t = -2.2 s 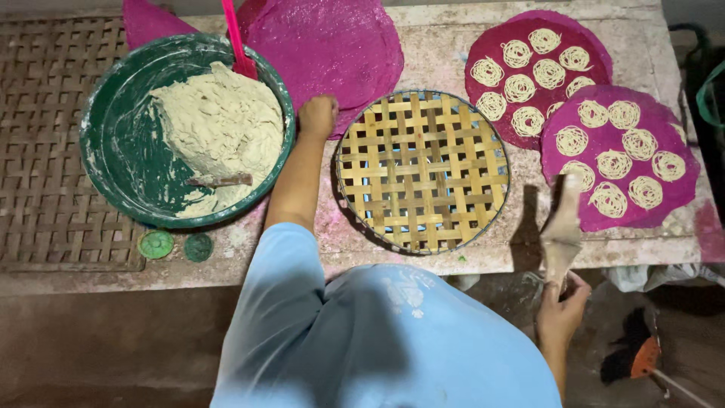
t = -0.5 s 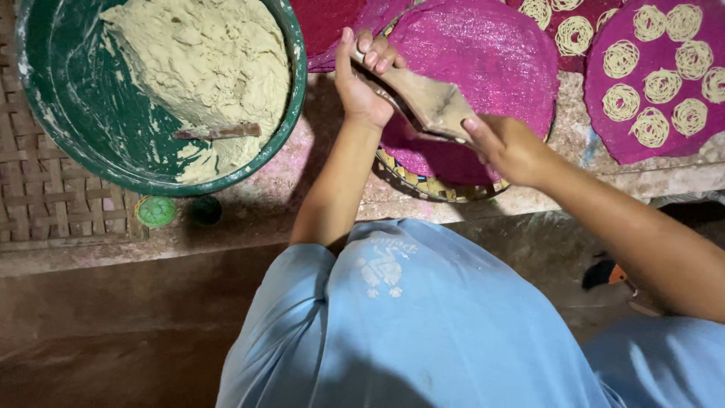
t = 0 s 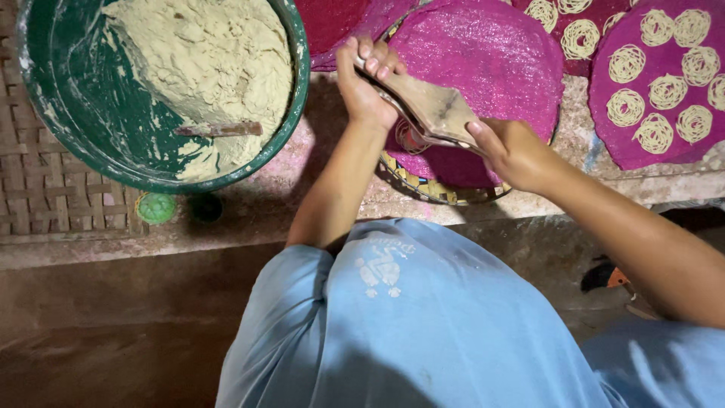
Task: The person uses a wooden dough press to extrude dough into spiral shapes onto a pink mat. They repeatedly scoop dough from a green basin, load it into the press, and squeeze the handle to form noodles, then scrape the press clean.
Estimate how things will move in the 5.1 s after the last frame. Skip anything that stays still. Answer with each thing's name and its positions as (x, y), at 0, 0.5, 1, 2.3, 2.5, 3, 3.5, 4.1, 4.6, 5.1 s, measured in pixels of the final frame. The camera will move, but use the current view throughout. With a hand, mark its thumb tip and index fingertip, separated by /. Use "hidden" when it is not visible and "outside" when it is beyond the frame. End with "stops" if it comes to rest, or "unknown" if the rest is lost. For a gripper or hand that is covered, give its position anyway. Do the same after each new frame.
wooden dough press: (433, 110) (447, 89) (466, 70) (226, 307) (195, 321) (197, 138) (214, 119) (170, 103) (105, 79) (38, 110)
small wooden spatula: (220, 129) (220, 129) (220, 129) (220, 129) (220, 129) hidden hidden hidden hidden (196, 112)
left hand: (353, 38)/(363, 59) (380, 36)/(422, 46) (393, 147)/(402, 106) (248, 273)/(252, 267) (189, 289)/(211, 273) (173, 166)/(201, 159) (210, 178)/(223, 150) (189, 156)/(190, 146) (152, 98)/(83, 60) (62, 100)/outside
right hand: (473, 124)/(484, 152) (486, 106)/(495, 131) (504, 97)/(494, 122) (290, 274)/(275, 227) (253, 301)/(266, 261) (262, 72)/(241, 61) (215, 160)/(196, 169) (185, 148)/(149, 99) (143, 128)/(77, 107) (233, 121)/(227, 115)

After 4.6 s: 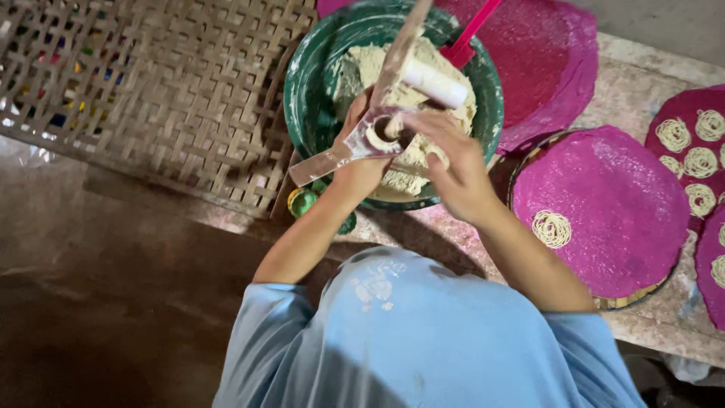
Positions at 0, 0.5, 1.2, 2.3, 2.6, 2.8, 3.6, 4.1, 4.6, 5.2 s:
wooden dough press: (385, 113) (317, 115) (318, 123) (315, 120) (316, 117) (316, 113) (347, 97) (362, 76) (393, 104) (369, 111)
small wooden spatula: hidden (378, 149) (423, 190) (393, 196) (391, 190) (406, 180) (428, 98) (431, 99) (440, 126) (409, 120)
left hand: (405, 138)/(384, 97) (336, 114)/(305, 92) (343, 119)/(318, 93) (342, 116)/(312, 84) (341, 118)/(312, 84) (342, 123)/(315, 86) (374, 120)/(359, 85) (391, 112)/(380, 63) (378, 110)/(375, 74) (381, 143)/(369, 96)
right hand: (421, 162)/(398, 133) (402, 167)/(398, 160) (469, 204)/(434, 192) (417, 213)/(414, 203) (408, 205)/(416, 204) (443, 198)/(428, 187) (469, 123)/(462, 102) (446, 121)/(438, 96) (444, 134)/(439, 128) (469, 108)/(465, 110)

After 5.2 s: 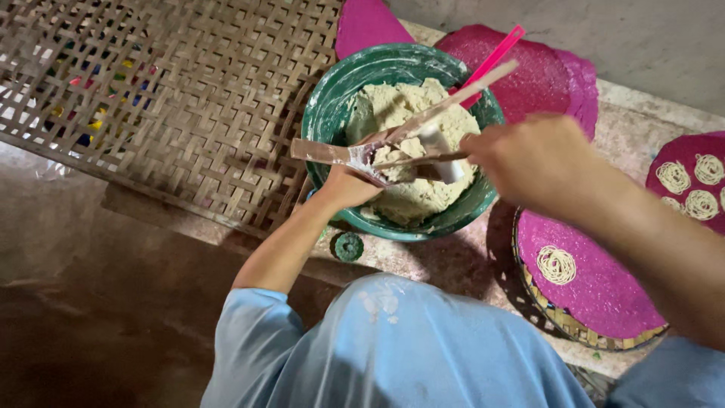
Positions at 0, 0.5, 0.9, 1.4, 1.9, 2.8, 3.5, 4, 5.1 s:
wooden dough press: (383, 147) (365, 147) (363, 141) (366, 112) (343, 85) (647, 344) outside (655, 291) (614, 243)
round woven bamboo tray: (596, 267) (596, 267) (596, 267) (596, 267) (596, 267) (596, 267) (582, 257) (593, 264) (593, 264)
small wooden spatula: (425, 160) (421, 162) (420, 168) (430, 149) (416, 191) (394, 204) stops
left hand: (394, 177)/(384, 133) (378, 163)/(386, 132) (375, 161)/(377, 128) (389, 141)/(373, 94) (365, 123)/(359, 122) (625, 355)/(634, 324) (542, 209)/(542, 183) (567, 220)/(564, 185) (556, 165)/(575, 168)
right hand: (483, 153)/(479, 153) (485, 173)/(472, 165) (460, 182)/(452, 169) (440, 176)/(433, 149) (441, 207)/(427, 178) (691, 392)/outside (695, 395)/(688, 336) (722, 358)/(632, 321) (643, 279)/(624, 315)

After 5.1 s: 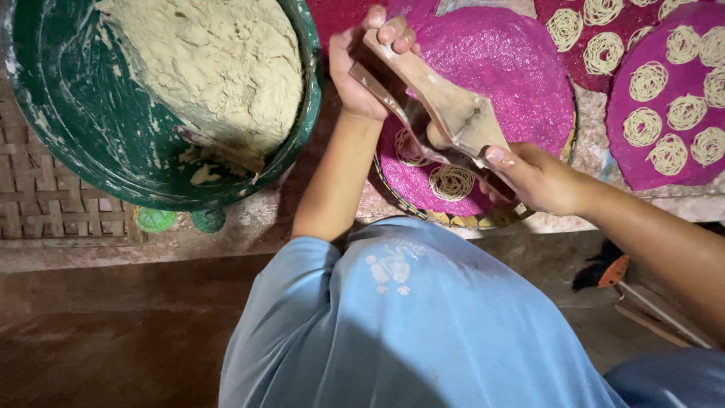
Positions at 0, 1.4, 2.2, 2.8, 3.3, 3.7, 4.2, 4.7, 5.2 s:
wooden dough press: (451, 116) (470, 71) (451, 58) (464, 28) (483, 47) (484, 16) (485, 8) outside outside
left hand: (352, 32)/(372, 29) outside outside (409, 44)/(414, 42) outside outside outside outside (468, 19)/outside
right hand: (493, 146)/(489, 188) (514, 92)/(504, 135) (497, 72)/(508, 115) (501, 57)/(500, 84) (534, 68)/(515, 113) (523, 45)/(522, 75) (524, 29)/(523, 71) (544, 21)/(545, 56) (580, 22)/(566, 44)

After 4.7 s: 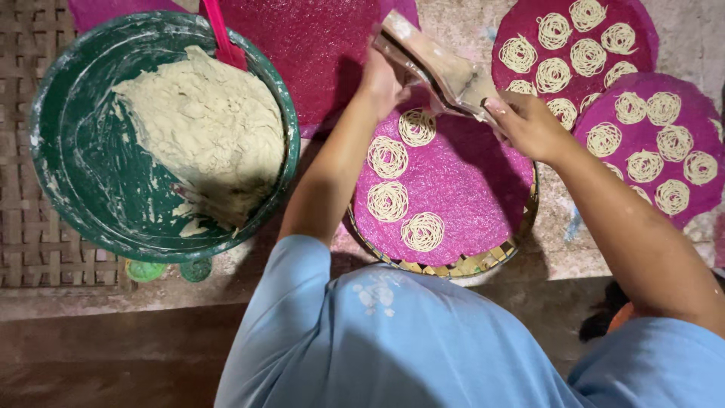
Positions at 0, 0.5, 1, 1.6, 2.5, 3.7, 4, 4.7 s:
wooden dough press: (451, 82) (487, 65) (444, 159) (446, 166) (485, 125) (238, 326) (200, 235) (85, 171)
left hand: (379, 23)/(419, 37) (425, 98)/(415, 66) (356, 89)/(380, 110) (365, 96)/(385, 116) (423, 153)/(416, 126) (192, 323)/(222, 290) (171, 249)/(206, 236) (108, 213)/(117, 195)
right hand: (488, 101)/(495, 127) (519, 101)/(513, 117) (483, 173)/(490, 193) (482, 179)/(484, 199) (519, 149)/(512, 167) (343, 371)/(355, 337) (250, 187)/(239, 186) (213, 180)/(201, 175)

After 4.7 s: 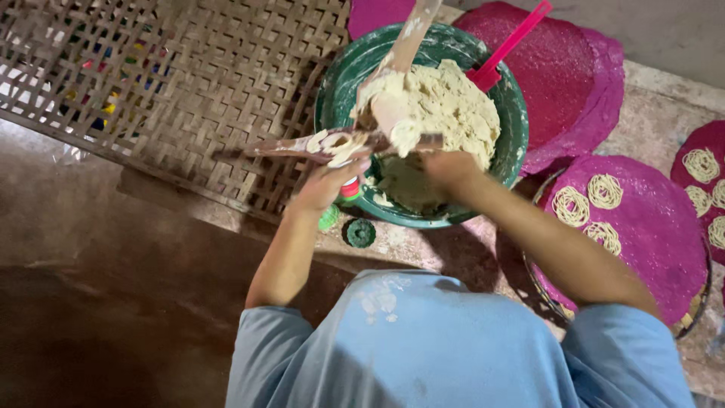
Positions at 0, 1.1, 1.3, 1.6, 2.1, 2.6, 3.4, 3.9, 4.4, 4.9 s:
wooden dough press: (365, 125) (414, 78) (433, 77) (442, 87) (374, 93) (383, 115) (381, 93) (398, 108) (324, 76) (603, 266)
small wooden spatula: hidden (465, 123) (470, 123) (478, 134) (490, 151) (444, 136) (433, 153) (443, 138) (423, 173) (415, 189)
left hand: (364, 163)/(368, 152) (430, 123)/(431, 115) (446, 126)/(448, 122) (452, 140)/(452, 135) (390, 122)/(368, 49) (392, 146)/(391, 126) (391, 110)/(396, 71) (386, 87)/(401, 67) (347, 110)/(343, 102) (530, 283)/(540, 241)
right hand: (431, 171)/(418, 163) (470, 138)/(473, 116) (475, 138)/(481, 115) (473, 130)/(477, 110) (520, 169)/(497, 154) (494, 156)/(488, 146) (451, 171)/(446, 146) (473, 151)/(463, 134) (471, 185)/(458, 164) (723, 319)/outside

